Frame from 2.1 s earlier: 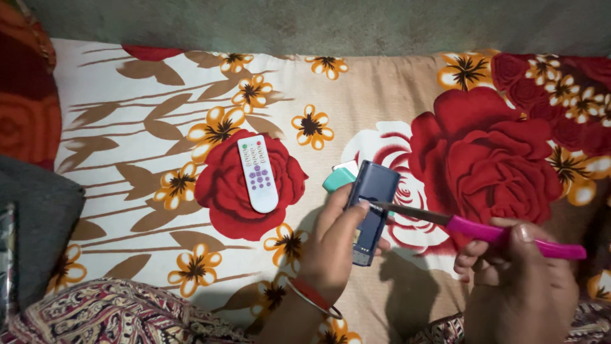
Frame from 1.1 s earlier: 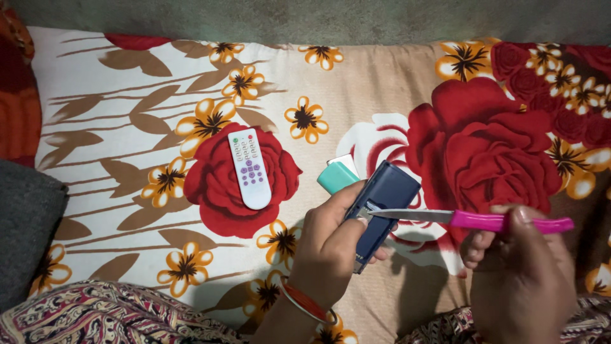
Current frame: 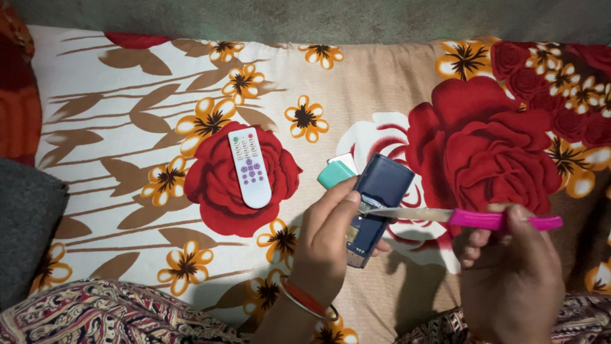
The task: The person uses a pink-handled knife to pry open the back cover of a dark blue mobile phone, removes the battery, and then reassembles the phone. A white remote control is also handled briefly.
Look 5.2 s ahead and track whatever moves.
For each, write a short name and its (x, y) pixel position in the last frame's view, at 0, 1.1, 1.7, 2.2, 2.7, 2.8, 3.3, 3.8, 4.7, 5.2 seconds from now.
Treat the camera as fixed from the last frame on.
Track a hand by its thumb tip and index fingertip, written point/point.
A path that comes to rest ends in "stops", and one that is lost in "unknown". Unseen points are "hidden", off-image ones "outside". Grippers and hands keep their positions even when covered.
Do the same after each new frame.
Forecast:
dark blue and teal keypad phone: (375, 210) (347, 180) (359, 191) (346, 209) (348, 207) (349, 206) (343, 228) (335, 219) (310, 224) (319, 227)
pink-handled knife: (463, 218) (456, 225) (450, 226) (450, 230) (450, 227) (448, 228) (425, 238) (444, 226) (453, 207) (392, 217)
teal phone back cover: (342, 179) (342, 179) (342, 179) (342, 179) (342, 179) (342, 179) (342, 179) (342, 179) (342, 179) (361, 186)
left hand: (350, 194)/(378, 183) (324, 175)/(351, 164) (339, 188)/(354, 165) (320, 171)/(364, 185) (355, 185)/(357, 185) (354, 194)/(351, 182) (350, 191)/(340, 181) (352, 228)/(317, 176) (287, 169)/(296, 174) (279, 163)/(340, 160)
right hand: (527, 212)/(500, 213) (488, 229)/(462, 209) (458, 232)/(453, 214) (458, 239)/(450, 222) (443, 235)/(453, 224) (440, 235)/(451, 224) (414, 248)/(424, 236) (434, 230)/(445, 220) (438, 210)/(425, 203) (376, 219)/(389, 197)

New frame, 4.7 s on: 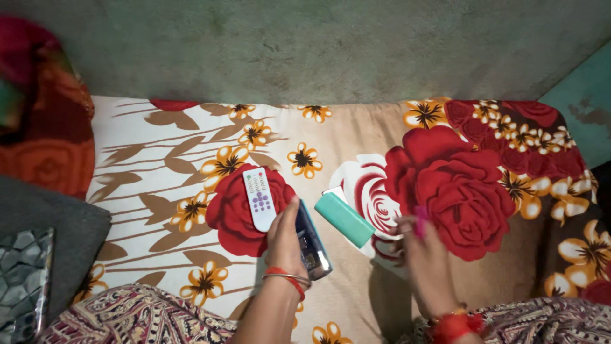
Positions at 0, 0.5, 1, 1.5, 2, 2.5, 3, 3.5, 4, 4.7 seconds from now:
dark blue and teal keypad phone: (310, 243) (317, 241) (303, 237) (303, 236) (304, 237) (304, 238) (306, 240) (305, 239) (313, 217) (317, 207)
pink-handled knife: (420, 226) (375, 236) (430, 239) (422, 240) (434, 235) (421, 240) (371, 239) (384, 235) (419, 208) (378, 229)
teal phone back cover: (344, 219) (348, 207) (385, 194) (383, 193) (370, 200) stops
left hand: (292, 199)/(299, 204) (287, 192)/(331, 190) (265, 199)/(299, 204) (264, 201)/(297, 206) (265, 200)/(297, 205) (266, 199)/(301, 205) (267, 199)/(304, 207) (265, 200)/(306, 205) (327, 198)/(318, 187) (325, 187)/(322, 176)
right hand: (409, 228)/(400, 224) (362, 237)/(372, 221) (417, 215)/(407, 225) (412, 215)/(400, 227) (424, 216)/(405, 221) (455, 219)/(422, 216) (381, 226)/(361, 233) (401, 218)/(380, 227) (442, 204)/(416, 199) (384, 236)/(384, 220)

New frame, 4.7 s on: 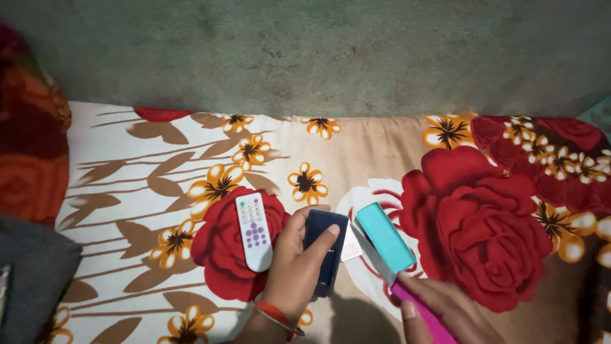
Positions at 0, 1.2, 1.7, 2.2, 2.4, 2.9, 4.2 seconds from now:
dark blue and teal keypad phone: (323, 252) (328, 239) (325, 243) (330, 252) (331, 252) (324, 244) (323, 243)
pink-handled knife: (399, 289) (385, 289) (385, 288) (395, 293) (397, 290) (392, 283) (389, 289)
left hand: (334, 229)/(330, 212) (339, 240)/(328, 217) (333, 247)/(324, 226) (335, 259)/(328, 236) (337, 260)/(329, 231) (330, 252)/(320, 232) (334, 243)/(325, 225)
right hand: (406, 299)/(408, 278) (386, 299)/(388, 280) (385, 293)/(388, 276) (388, 301)/(385, 278) (389, 298)/(386, 278) (393, 294)/(394, 275) (392, 290)/(396, 301)

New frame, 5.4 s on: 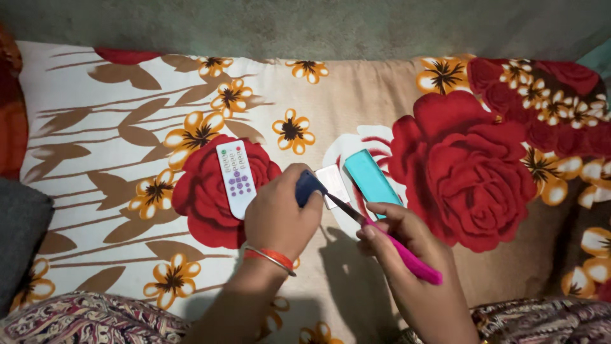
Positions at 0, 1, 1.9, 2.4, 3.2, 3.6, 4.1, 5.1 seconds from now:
dark blue and teal keypad phone: (308, 189) (339, 254) (352, 248) (353, 249) (379, 209) (376, 205) (340, 225) (345, 210)
pink-handled knife: (376, 232) (382, 211) (380, 219) stops
left hand: (318, 191)/(309, 175) (355, 210)/(358, 194) (368, 217)/(376, 197) (370, 223)/(378, 197) (374, 226)/(381, 172) (383, 232)/(378, 149) (346, 188)/(336, 174) (344, 176)/(352, 178)
right hand: (373, 233)/(367, 220) (363, 260)/(377, 208) (404, 224)/(386, 214) (402, 226)/(387, 216) (418, 235)/(401, 211) (418, 235)/(406, 210) (373, 235)/(367, 207) (354, 252)/(354, 220)

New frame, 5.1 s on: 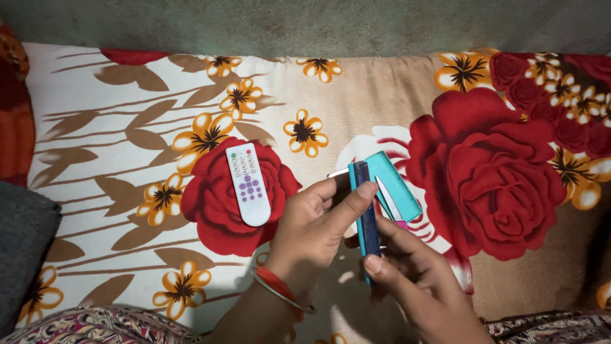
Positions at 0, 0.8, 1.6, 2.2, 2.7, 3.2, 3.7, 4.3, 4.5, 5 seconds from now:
dark blue and teal keypad phone: (366, 222) (348, 216) (386, 202) (384, 210) (380, 207) stops
left hand: (367, 188)/(374, 188) (332, 169)/(344, 177) (381, 234)/(375, 181) (366, 231)/(385, 192) (373, 210)/(393, 191) (374, 209)/(387, 192) (372, 208)/(388, 195) (370, 213)/(389, 197) (367, 215)/(392, 197) (367, 210)/(391, 195)
right hand: (375, 266)/(372, 230) (365, 269)/(378, 237) (371, 272)/(389, 245) (432, 229)/(425, 186) (401, 223)/(400, 179) (400, 222)/(399, 180) stops

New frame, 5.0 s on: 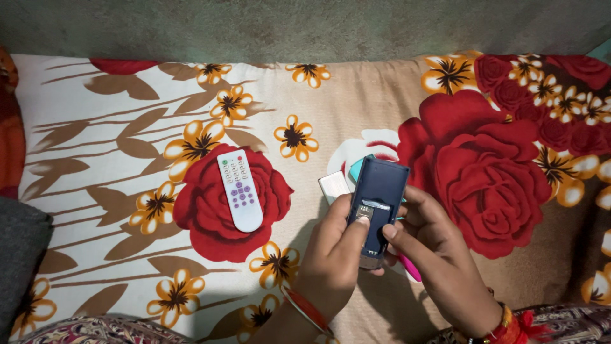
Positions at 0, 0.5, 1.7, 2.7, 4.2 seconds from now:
dark blue and teal keypad phone: (375, 212) (378, 210) (298, 180) (342, 188) (342, 183)
flat white phone battery: (334, 187) (334, 187) (334, 187) (346, 231) (347, 211)
left hand: (360, 218)/(384, 202) (364, 216)/(383, 200) (292, 184)/(305, 171) (313, 187)/(336, 182) (325, 190)/(347, 187)
right hand: (391, 231)/(389, 190) (395, 228)/(390, 189) (333, 253)/(332, 230) (351, 259)/(354, 255) (350, 251)/(356, 232)

